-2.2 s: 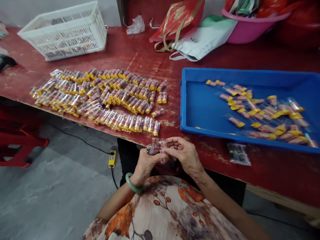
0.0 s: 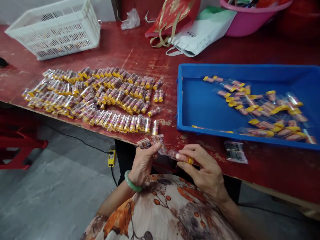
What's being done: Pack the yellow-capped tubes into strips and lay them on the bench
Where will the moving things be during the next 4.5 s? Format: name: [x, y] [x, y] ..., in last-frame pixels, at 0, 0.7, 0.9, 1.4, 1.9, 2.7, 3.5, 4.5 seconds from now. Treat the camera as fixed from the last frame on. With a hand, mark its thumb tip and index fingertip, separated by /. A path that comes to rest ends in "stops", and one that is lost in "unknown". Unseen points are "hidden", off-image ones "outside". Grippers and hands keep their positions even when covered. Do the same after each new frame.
stack of printed plastic sleeves: [150, 142] [149, 143] [150, 144] [155, 149] stops
yellow-capped tube: [182, 157] [175, 159] [172, 157] [168, 149] [167, 148] [167, 150] [166, 151] [166, 152]
left hand: [161, 143]/[157, 145] [161, 145]/[159, 150] [163, 147]/[161, 153] [172, 156]/[167, 156] [170, 156]/[166, 156] [171, 158]/[167, 158] [166, 158]/[165, 160] [165, 155]/[166, 156]
right hand: [180, 159]/[179, 154] [173, 163]/[172, 160] [169, 162]/[172, 157] [176, 158]/[176, 157] [176, 160]/[175, 155] [173, 146]/[171, 139] [170, 162]/[168, 143] [169, 162]/[166, 141]

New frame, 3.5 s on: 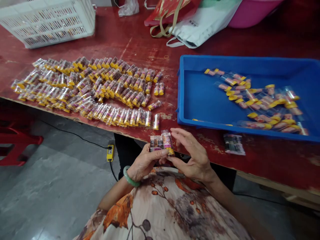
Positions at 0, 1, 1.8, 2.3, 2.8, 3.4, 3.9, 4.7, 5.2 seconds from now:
stack of printed plastic sleeves: [157, 143] [157, 142] [156, 144] [156, 144] [152, 143] [139, 133] [136, 143] [163, 135] [177, 137]
yellow-capped tube: [168, 143] [168, 145] [168, 145] [167, 144] [163, 144] [152, 129] [146, 117] stops
yellow-capped tube: hidden hidden hidden hidden hidden hidden hidden [247, 102] [198, 153]
left hand: [168, 151]/[166, 153] [167, 148]/[168, 149] [168, 151]/[166, 152] [168, 150]/[166, 152] [164, 149]/[160, 152] [147, 133]/[150, 139] [142, 142]/[146, 140] [175, 139]/[170, 135] [196, 143]/[190, 136]
right hand: [171, 154]/[171, 135] [170, 154]/[169, 133] [170, 156]/[170, 135] [171, 156]/[168, 135] [167, 154]/[164, 134] [154, 137]/[147, 120] [161, 120]/[158, 104] [239, 106]/[237, 100] [191, 139]/[190, 143]

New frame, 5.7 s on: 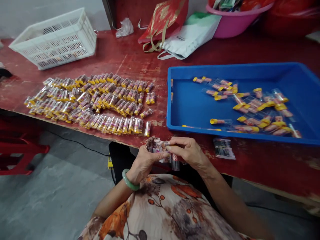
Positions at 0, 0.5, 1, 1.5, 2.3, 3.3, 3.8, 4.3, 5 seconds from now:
stack of printed plastic sleeves: [155, 145] [152, 141] [151, 141] [149, 143] [149, 141] [150, 144] [154, 148] [152, 148] [131, 144]
yellow-capped tube: [174, 159] [181, 156] [176, 162] [175, 157] [168, 153] [162, 148] [166, 149] [163, 150] [144, 125]
left hand: [171, 153]/[167, 145] [162, 142]/[158, 137] [161, 141]/[157, 137] [158, 141]/[156, 139] [159, 142]/[157, 139] [162, 147]/[160, 142] [168, 155]/[165, 148] [163, 154]/[163, 148] [138, 143]/[139, 141]
right hand: [167, 148]/[168, 152] [186, 157]/[185, 152] [181, 168]/[183, 163] [177, 162]/[181, 159] [170, 162]/[173, 158] [168, 159]/[168, 151] [165, 159]/[172, 152] [162, 162]/[162, 138] [147, 131]/[145, 117]

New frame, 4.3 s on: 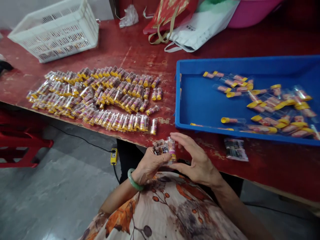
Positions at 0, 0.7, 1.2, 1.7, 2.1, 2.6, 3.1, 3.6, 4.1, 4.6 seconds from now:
stack of printed plastic sleeves: [160, 147] [136, 142] [154, 140] [159, 142] [153, 141] [151, 143] [151, 143] [154, 141] [160, 145] [161, 149]
yellow-capped tube: [172, 149] [150, 122] stops
yellow-capped tube: [231, 121] [231, 121] [233, 108] [176, 158] [184, 156] [185, 165] [179, 163] [173, 157] [175, 152] [176, 153]
left hand: [172, 154]/[171, 147] [145, 141]/[145, 139] [167, 142]/[163, 137] [171, 146]/[167, 142] [162, 141]/[158, 137] [161, 142]/[157, 138] [159, 142]/[159, 139] [165, 142]/[163, 140] [173, 151]/[171, 146] [176, 157]/[176, 150]
right hand: [170, 162]/[172, 137] [153, 128]/[151, 113] [230, 114]/[224, 111] [170, 152]/[173, 160] [185, 156]/[181, 154] [191, 168]/[186, 162] [183, 169]/[181, 161] [173, 166]/[170, 165] [180, 161]/[182, 150] [178, 162]/[179, 153]

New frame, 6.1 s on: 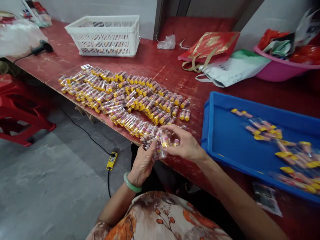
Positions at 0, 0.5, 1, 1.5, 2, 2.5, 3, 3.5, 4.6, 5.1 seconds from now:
stack of printed plastic sleeves: [150, 143] [151, 148] [169, 156] [175, 152] [170, 153] [167, 153] [167, 154] [167, 155] [177, 156] [185, 162]
yellow-capped tube: [263, 137] [263, 137] [227, 155] [188, 174] [190, 170] [189, 172] [186, 186] hidden [182, 167] [184, 165]
left hand: [157, 141]/[159, 141] [160, 146]/[159, 145] [180, 155]/[178, 157] [189, 156]/[183, 153] [183, 155]/[176, 150] [179, 153]/[175, 149] [178, 153]/[174, 150] [178, 152]/[173, 149] [191, 160]/[183, 157] [205, 174]/[195, 166]
right hand: [164, 144]/[161, 126] [159, 105]/[165, 97] unknown

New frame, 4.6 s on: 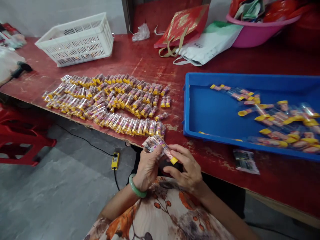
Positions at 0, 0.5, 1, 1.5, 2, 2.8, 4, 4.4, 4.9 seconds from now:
stack of printed plastic sleeves: [151, 143] [158, 147] [159, 147] [158, 147] [150, 147] [135, 130] [148, 135] [155, 134] [157, 137]
yellow-capped tube: [168, 153] [171, 150] [172, 150] [169, 149] [159, 152] [146, 132] hidden hidden hidden
yellow-capped tube: [215, 87] [215, 87] [215, 87] [215, 87] [215, 87] [215, 87] [215, 84] [208, 118] [176, 156]
left hand: [162, 145]/[159, 143] [172, 154]/[170, 149] [173, 154]/[171, 150] [171, 152]/[170, 148] [161, 154]/[161, 146] [143, 131]/[146, 125] [157, 135]/[154, 133] [165, 136]/[161, 132] [167, 137]/[164, 137]
right hand: [170, 167]/[173, 154] [179, 161]/[175, 155] [180, 160]/[175, 155] [176, 161]/[173, 153] [161, 157]/[153, 140] [151, 137]/[139, 121] [211, 89]/[212, 86] [203, 113]/[198, 107] [178, 157]/[178, 153]

